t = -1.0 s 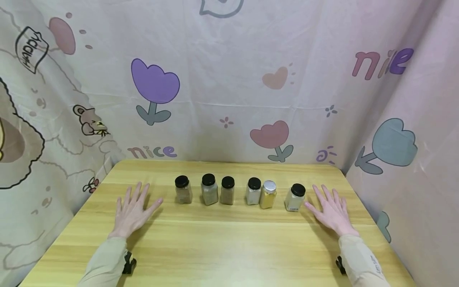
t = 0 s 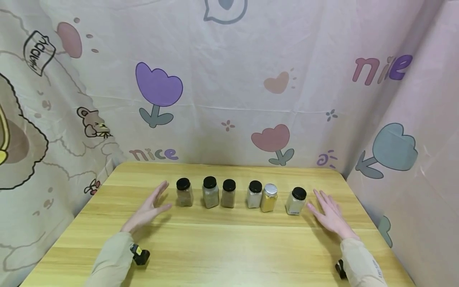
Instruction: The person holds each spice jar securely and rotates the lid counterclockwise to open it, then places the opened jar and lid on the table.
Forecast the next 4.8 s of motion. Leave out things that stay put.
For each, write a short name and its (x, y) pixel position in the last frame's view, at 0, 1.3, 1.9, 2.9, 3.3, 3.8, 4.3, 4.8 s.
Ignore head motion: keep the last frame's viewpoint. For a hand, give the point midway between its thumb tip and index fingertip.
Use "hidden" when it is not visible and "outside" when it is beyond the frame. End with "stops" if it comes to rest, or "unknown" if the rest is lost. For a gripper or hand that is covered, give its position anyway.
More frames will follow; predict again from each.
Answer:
glass jar of brown spice: (185, 195) (189, 201) (201, 208) (229, 217) (236, 220) stops
black jar lid with white lining: (183, 183) (187, 190) (199, 198) (229, 206) (237, 208) stops
left hand: (162, 194) (182, 199) (195, 207) (224, 215) (231, 216) stops
right hand: (309, 199) (313, 190) (302, 189) (238, 205) (228, 210) (227, 210) stops

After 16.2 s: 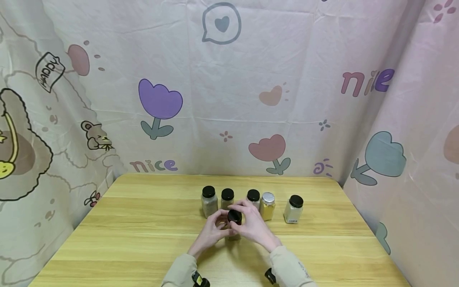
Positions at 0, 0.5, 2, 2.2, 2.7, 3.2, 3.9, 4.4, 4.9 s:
glass jar of brown spice: (235, 229) (235, 229) (234, 229) (234, 229) (235, 229) (234, 229) (234, 228) (229, 227) (218, 225)
left hand: (230, 226) (231, 226) (231, 226) (230, 226) (231, 226) (230, 226) (230, 226) (226, 226) (213, 224)

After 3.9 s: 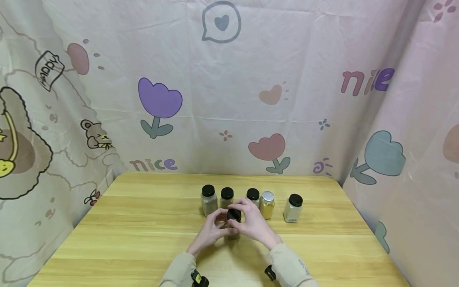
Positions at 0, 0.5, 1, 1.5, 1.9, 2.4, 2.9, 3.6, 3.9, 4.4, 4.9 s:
glass jar of brown spice: (233, 227) (229, 226) (217, 224) (201, 219) (191, 212) (186, 203) (186, 199) stops
black jar lid with white lining: (234, 215) (233, 213) (229, 213) (220, 222) (211, 227) (196, 230) (189, 223) (182, 220) stops
left hand: (230, 225) (225, 225) (213, 223) (194, 219) (184, 212) (178, 201) (176, 197) (164, 200) (163, 201) (157, 195) (167, 197)
right hand: (224, 217) (222, 214) (220, 216) (213, 226) (204, 232) (187, 233) (180, 226) (174, 222) (175, 222) (176, 225) (198, 225)

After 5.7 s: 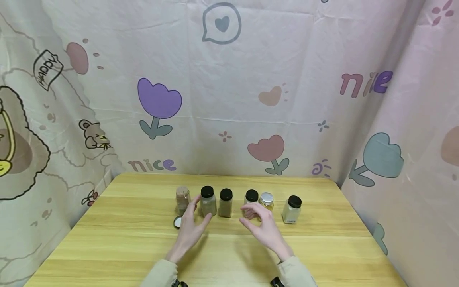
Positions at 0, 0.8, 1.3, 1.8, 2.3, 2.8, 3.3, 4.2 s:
glass jar of gray-green spice: (208, 204) (208, 204) (207, 206) (209, 213) (219, 220) (225, 223) stops
black jar lid: (207, 191) (207, 192) (206, 194) (209, 201) (218, 208) (225, 210) stops
left hand: (199, 206) (201, 199) (201, 201) (204, 211) (215, 218) (222, 220) stops
right hand: (235, 217) (237, 217) (237, 217) (236, 218) (228, 215) (216, 212) (215, 212) (213, 217)

